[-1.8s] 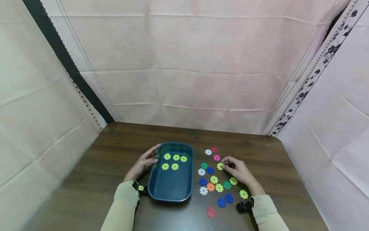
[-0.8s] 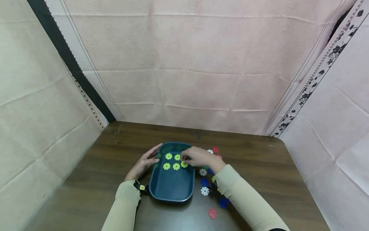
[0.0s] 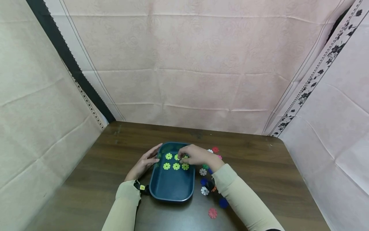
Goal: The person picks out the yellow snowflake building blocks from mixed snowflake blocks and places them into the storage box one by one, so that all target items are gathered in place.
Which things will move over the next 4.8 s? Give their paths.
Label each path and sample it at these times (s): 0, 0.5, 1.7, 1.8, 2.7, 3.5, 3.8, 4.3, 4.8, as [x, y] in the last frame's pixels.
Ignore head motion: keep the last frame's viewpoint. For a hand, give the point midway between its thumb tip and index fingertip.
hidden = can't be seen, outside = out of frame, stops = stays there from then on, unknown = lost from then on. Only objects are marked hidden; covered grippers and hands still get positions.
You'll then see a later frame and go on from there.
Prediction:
yellow snowflake block: [235, 181] [235, 181] [235, 181] [235, 181] [235, 181] [234, 179] [234, 180] [237, 173] [237, 173]
right hand: [178, 161] [177, 160] [196, 159] [201, 159] [237, 174] [233, 179] [234, 180] [236, 173] [237, 171]

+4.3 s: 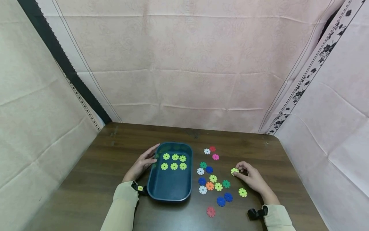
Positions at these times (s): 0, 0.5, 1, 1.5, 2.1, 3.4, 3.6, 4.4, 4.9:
yellow snowflake block: [235, 171] [235, 171] [234, 170] [213, 163] [166, 172] [161, 176] stops
right hand: [234, 171] [235, 170] [234, 169] [213, 162] [164, 168] [165, 164] [166, 165] [178, 165] [185, 164]

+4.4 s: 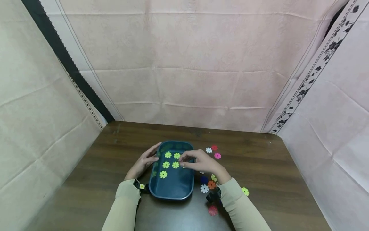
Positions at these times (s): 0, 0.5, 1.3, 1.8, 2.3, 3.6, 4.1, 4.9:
right hand: [180, 164] [187, 163] [211, 166] [217, 176] [216, 178] [216, 177] [216, 177] [217, 174]

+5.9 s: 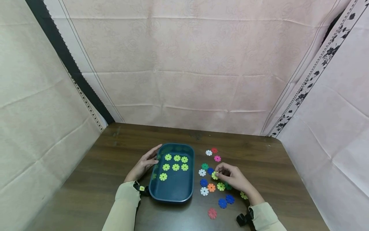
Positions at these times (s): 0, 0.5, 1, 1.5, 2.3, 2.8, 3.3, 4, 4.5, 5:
yellow snowflake block: [215, 175] [207, 172] [189, 169] [177, 175] stops
right hand: [215, 174] [207, 170] [187, 168] [174, 173] [173, 173] [172, 170] [174, 165] [182, 161] [188, 159] [195, 158]

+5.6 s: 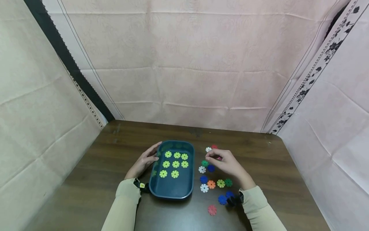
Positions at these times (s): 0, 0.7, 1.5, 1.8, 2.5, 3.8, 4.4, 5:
yellow snowflake block: [244, 192] [244, 192] [244, 190] [244, 188] [244, 184] [235, 174] [203, 165] [185, 169]
right hand: [205, 159] [230, 169] [246, 187] [246, 185] [245, 185] [237, 174] [205, 164] [182, 167]

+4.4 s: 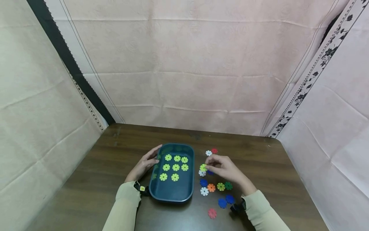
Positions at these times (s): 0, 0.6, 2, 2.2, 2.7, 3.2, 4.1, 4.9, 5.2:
yellow snowflake block: [204, 167] [185, 172] [183, 176] stops
yellow snowflake block: [221, 187] [221, 187] [221, 187] [221, 187] [221, 187] [221, 187] [220, 186] [220, 182] [223, 176]
right hand: [205, 167] [182, 170] [185, 162] [191, 160] [204, 161] [208, 162] [219, 183] [219, 183] [221, 176]

